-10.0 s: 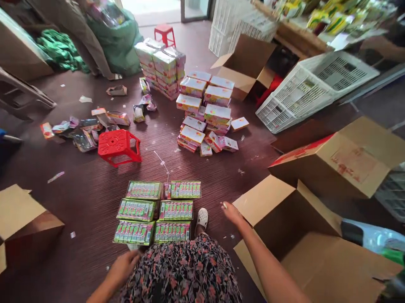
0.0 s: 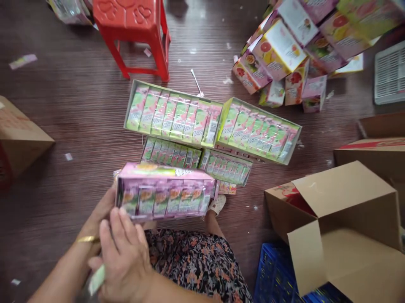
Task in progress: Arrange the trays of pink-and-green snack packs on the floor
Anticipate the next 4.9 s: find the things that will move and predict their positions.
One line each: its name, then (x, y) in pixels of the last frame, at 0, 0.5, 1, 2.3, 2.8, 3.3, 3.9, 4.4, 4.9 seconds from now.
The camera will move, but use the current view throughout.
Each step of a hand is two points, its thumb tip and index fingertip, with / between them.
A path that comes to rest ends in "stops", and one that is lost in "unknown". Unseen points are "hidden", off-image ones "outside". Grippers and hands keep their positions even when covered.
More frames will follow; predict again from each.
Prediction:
pale green utility knife: (96, 280) (186, 223) (196, 233) (244, 201) (244, 180) (250, 178) (302, 210) (289, 174) (269, 146)
purple passion fruit snack tray: (166, 194) (183, 159) (183, 159) hidden hidden hidden hidden hidden hidden
pink-and-yellow grapefruit snack tray: (117, 177) (117, 177) (140, 179) (151, 151) stops
purple passion fruit snack tray: hidden (202, 185) (202, 185) (202, 185) (214, 186) (225, 188) (254, 215) (242, 170) (242, 175)
orange-pink snack tray: (227, 188) (227, 188) (227, 188) (227, 188) (229, 183) (236, 174) (248, 183) hidden hidden
left hand: (128, 190)/(135, 182) (142, 177)/(138, 166) (149, 182)/(156, 177) (208, 203)/(219, 195) unknown
right hand: (95, 263)/(106, 218) (182, 213)/(176, 207) (191, 223)/(187, 223) (239, 192)/(232, 190) (241, 177)/(239, 178) (247, 177)/(240, 177) (292, 197)/(279, 197) (284, 165)/(276, 165) unknown

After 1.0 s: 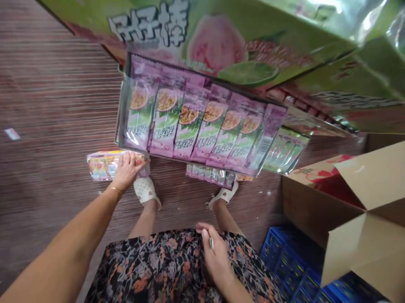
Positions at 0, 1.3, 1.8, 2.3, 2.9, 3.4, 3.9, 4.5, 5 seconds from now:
pale green utility knife: (211, 243) (285, 196) (260, 162) (269, 160) (395, 212) outside outside outside outside
pink-and-yellow grapefruit snack tray: (118, 166) (93, 66) stops
purple passion fruit snack tray: (210, 174) (210, 174) (225, 173) (237, 172) (324, 226) (343, 146) (376, 156) stops
orange-pink snack tray: (244, 178) (244, 178) (240, 166) (252, 155) (306, 170) hidden hidden hidden hidden
left hand: (136, 169)/(146, 162) (253, 216)/(282, 201) unknown
right hand: (204, 229)/(196, 226) (278, 183)/(265, 180) (257, 159)/(253, 160) (265, 158)/(256, 159) (382, 192)/(354, 191) outside/(403, 133) unknown

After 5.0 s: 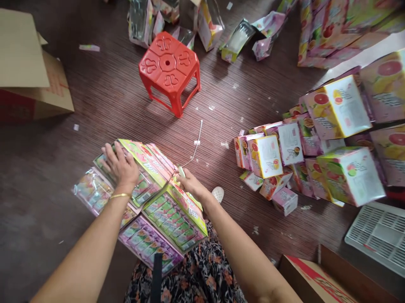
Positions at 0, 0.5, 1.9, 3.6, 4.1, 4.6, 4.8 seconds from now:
pale green utility knife: (181, 172) (159, 158) (169, 154) hidden hidden (203, 189) (202, 206)
right hand: (177, 178)/(175, 174) (159, 155)/(159, 166) (167, 157)/(172, 164) (179, 167)/(181, 170) (169, 159)/(170, 161) (203, 187)/(202, 193) (204, 206)/(199, 210)

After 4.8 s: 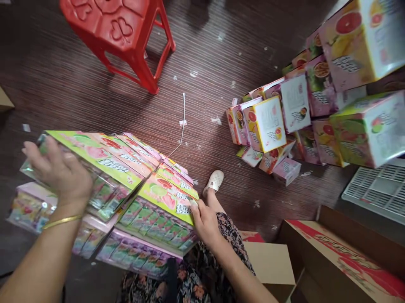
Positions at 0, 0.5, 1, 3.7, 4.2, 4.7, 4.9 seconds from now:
pale green utility knife: (193, 203) (163, 187) (209, 205) (195, 173) (191, 199) outside outside
left hand: (72, 159)/(52, 142) (135, 197)/(115, 183) (136, 196)/(116, 182) unknown
right hand: (195, 203)/(190, 207) (167, 190)/(171, 195) (204, 202)/(210, 208) (195, 171)/(198, 174) (189, 191)/(182, 197) outside/(21, 290) (21, 282)/(23, 257)

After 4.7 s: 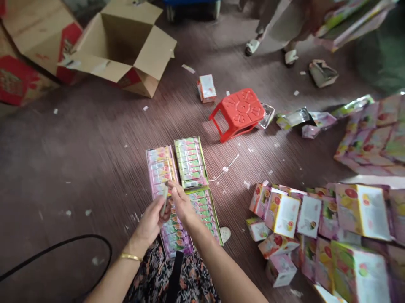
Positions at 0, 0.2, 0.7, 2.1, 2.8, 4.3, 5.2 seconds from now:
pale green utility knife: (165, 200) (130, 195) (144, 186) (164, 192) (158, 173) (164, 183) (167, 211)
left hand: (166, 197)/(165, 205) (135, 196)/(136, 202) (144, 190)/(146, 195) (160, 192)/(164, 195) (158, 176)/(162, 179) (162, 186)/(165, 190) (165, 215)/(170, 217)
right hand: (167, 185)/(161, 180) (151, 176)/(151, 167) (156, 176)/(156, 167) (158, 178)/(159, 169) (157, 180)/(157, 170) unknown

